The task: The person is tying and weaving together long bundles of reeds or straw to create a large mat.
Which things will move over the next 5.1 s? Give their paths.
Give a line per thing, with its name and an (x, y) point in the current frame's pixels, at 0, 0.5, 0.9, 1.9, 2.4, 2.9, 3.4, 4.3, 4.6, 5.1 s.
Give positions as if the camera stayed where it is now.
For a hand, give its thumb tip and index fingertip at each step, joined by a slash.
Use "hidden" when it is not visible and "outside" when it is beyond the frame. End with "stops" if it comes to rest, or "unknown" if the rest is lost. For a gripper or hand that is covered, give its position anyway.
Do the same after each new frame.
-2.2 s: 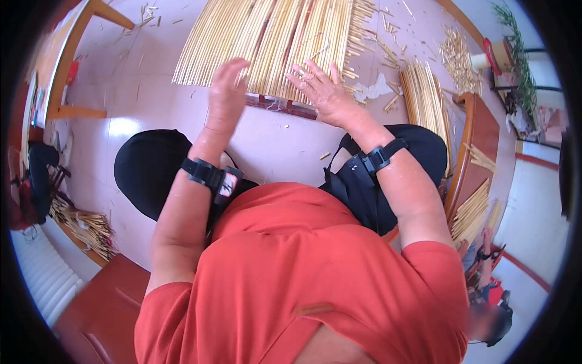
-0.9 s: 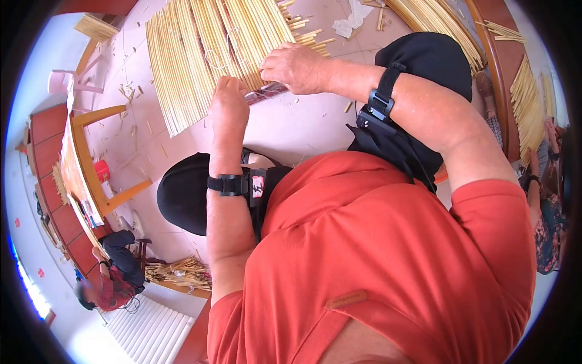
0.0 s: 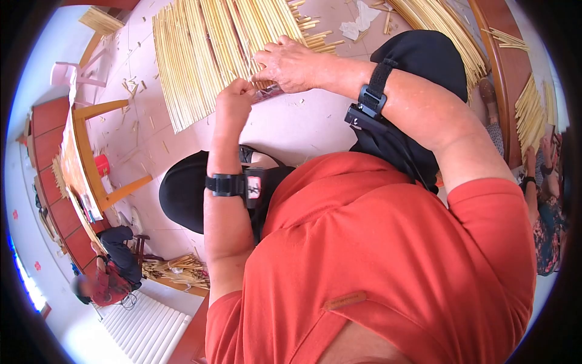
woven reed mat: (223, 50) (223, 50) (223, 50) (223, 50) (223, 50) (223, 50) (223, 50) (155, 15) (209, 36) (187, 44)
white string with needle: (250, 82) (210, 89) (208, 88) (237, 124) (256, 121) (272, 119) (286, 117) (116, 170) (173, 145) (176, 141)
left hand: (248, 91)/(247, 91) (170, 96)/(157, 88) (244, 90)/(242, 87) (248, 140)/(259, 139) (232, 103)/(242, 109) (257, 106)/(272, 109) (249, 130)/(223, 102) (108, 160)/(103, 144) (167, 140)/(163, 123) (170, 137)/(166, 124)
right hand: (276, 75)/(257, 79) (270, 78)/(250, 82) (273, 77)/(252, 80) (266, 93)/(253, 43) (288, 98)/(279, 36) (290, 97)/(280, 36) (323, 78)/(290, 63) (294, 162)/(245, 142) (286, 149)/(251, 122) (252, 167)/(228, 141)

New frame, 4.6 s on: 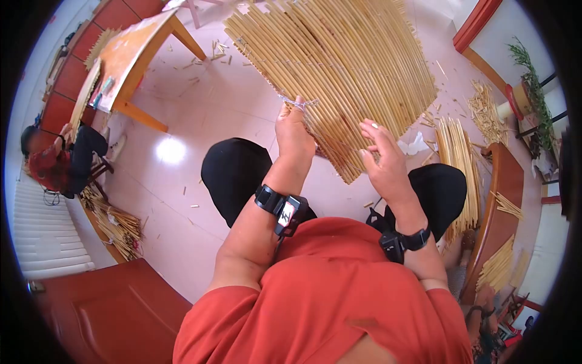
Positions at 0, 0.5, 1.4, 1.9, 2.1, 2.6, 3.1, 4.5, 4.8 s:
woven reed mat: (336, 73) (330, 66) (353, 111) (346, 123) stops
white string with needle: (298, 103) (296, 104) (348, 158) (356, 168) (358, 167) (355, 177) (356, 171) (355, 160) (353, 167)
left hand: (300, 97)/(302, 88) (297, 98)/(297, 90) (352, 180)/(353, 168) (343, 160)/(344, 161) (350, 162)/(354, 163) (356, 157)/(354, 159) (356, 167)/(353, 169) (353, 154)/(356, 155) (348, 157)/(352, 159)
right hand: (366, 152)/(364, 126) (336, 151)/(335, 129) (373, 159)/(368, 152) (349, 183)/(344, 185) (355, 184)/(354, 184) (362, 182)/(359, 171) (360, 161)/(358, 163) (357, 144)/(366, 144) (358, 169)/(362, 176)

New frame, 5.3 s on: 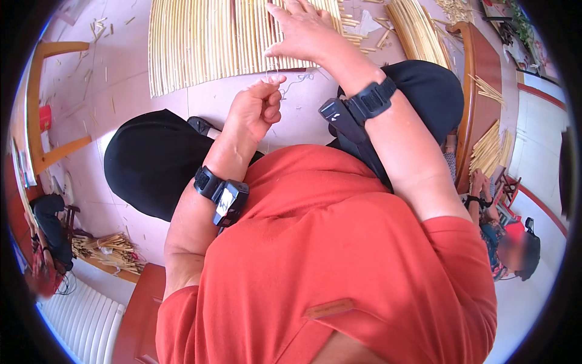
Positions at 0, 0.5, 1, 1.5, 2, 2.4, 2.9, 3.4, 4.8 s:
white string with needle: (286, 84) (289, 76) (296, 129) (314, 160) (348, 235) (400, 170) (272, 179) (164, 152) (331, 20)
left hand: (276, 79)/(281, 82) (275, 68)/(285, 70) (303, 186)/(306, 191) (299, 154)/(313, 129) (216, 333)/(229, 313) (336, 191)/(346, 126) (109, 267)/(134, 255) (48, 218)/(49, 214) (243, 106)/(242, 109)
right hand: (273, 42)/(273, 5) (272, 51)/(269, 5) (289, 99)/(286, 115) (328, 164)/(325, 163) (425, 177)/(415, 184) (411, 173)/(408, 184) (406, 136)/(401, 144) (380, 107)/(377, 116) (402, 28)/(400, 27)

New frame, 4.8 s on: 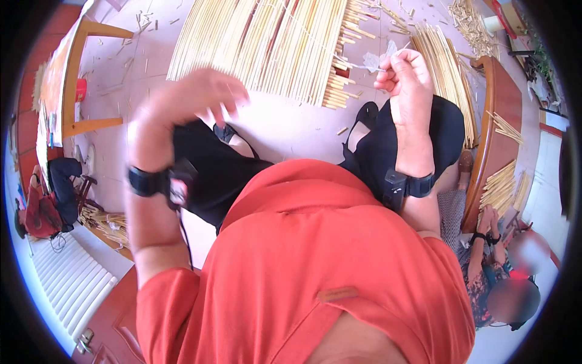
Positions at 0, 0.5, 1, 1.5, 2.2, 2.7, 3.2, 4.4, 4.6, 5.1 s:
woven reed mat: (268, 41) (268, 18) (250, 25) (306, 109) (317, 103) stops
white string with needle: (332, 53) (313, 35) (283, 67) (330, 156) (318, 110) (312, 110) (312, 108) (314, 110) (317, 112) (320, 112)
left hand: (251, 117)/(252, 121) (270, 84)/(275, 76) (135, 68)/(148, 41) (267, 80)/(260, 57) (280, 90)/(269, 82) (283, 91)/(272, 88) (286, 92)/(273, 88) (289, 94)/(277, 89) (291, 96)/(278, 90) (298, 105)/(285, 95)
right hand: (394, 60)/(392, 59) (390, 61)/(385, 66) (406, 102)/(401, 105) (351, 116)/(346, 117) (331, 117)/(320, 96) (321, 120)/(314, 105) (321, 119)/(314, 104) (323, 117)/(312, 102) (324, 118)/(316, 108) (329, 124)/(318, 118)

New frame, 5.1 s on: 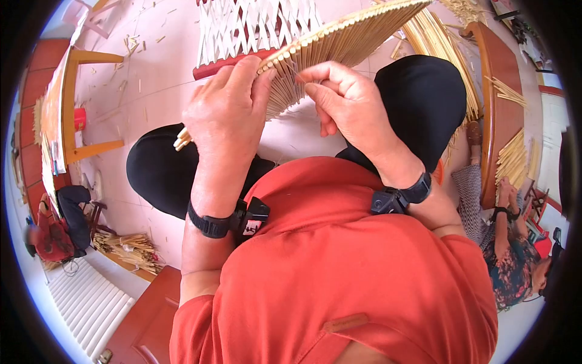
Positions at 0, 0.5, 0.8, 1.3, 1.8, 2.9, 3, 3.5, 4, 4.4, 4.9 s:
woven reed mat: (291, 71) (311, 67) (312, 61) (316, 56) (309, 64) (265, 32) (270, 29) (276, 30) (274, 28) (273, 26) (277, 29)
white string with needle: (296, 78) (312, 74) (312, 69) (312, 78) (284, 53) hidden hidden (272, 68) (263, 100) hidden hidden
left hand: (271, 73)/(255, 66) (296, 77)/(279, 80) (294, 69)/(282, 71) (303, 69)/(290, 73) (233, 72)/(216, 44) (242, 98)/(251, 80) (245, 92)/(254, 75) (255, 87)/(261, 70) (232, 84)/(262, 97) (256, 72)/(266, 84) (245, 75)/(257, 81)
right hand: (309, 88)/(296, 85) (330, 87)/(316, 86) (329, 80)/(316, 80) (324, 66)/(314, 68) (285, 63)/(291, 63) (274, 80)/(267, 88) (275, 81)/(266, 87) (279, 72)/(274, 80) (279, 80)/(276, 89) (278, 77)/(275, 85) (277, 75)/(271, 84)

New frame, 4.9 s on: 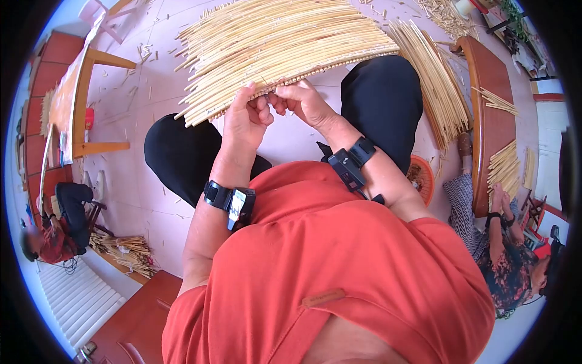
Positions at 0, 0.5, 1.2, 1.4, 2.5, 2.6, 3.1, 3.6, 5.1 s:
woven reed mat: (277, 47) (276, 48) (262, 49) stops
left hand: (250, 82)/(260, 87) (256, 82)/(269, 90) (229, 108)/(232, 110) (237, 106)/(235, 103) (169, 23)/(173, 17) (188, 49)/(187, 39) (235, 102)/(230, 97) (226, 75)/(227, 77) (244, 86)/(241, 86)
right hand: (276, 82)/(270, 90) (277, 75)/(274, 85) (289, 88)/(286, 85) (268, 83)/(265, 67) (257, 82)/(256, 55) (262, 80)/(260, 56) stops

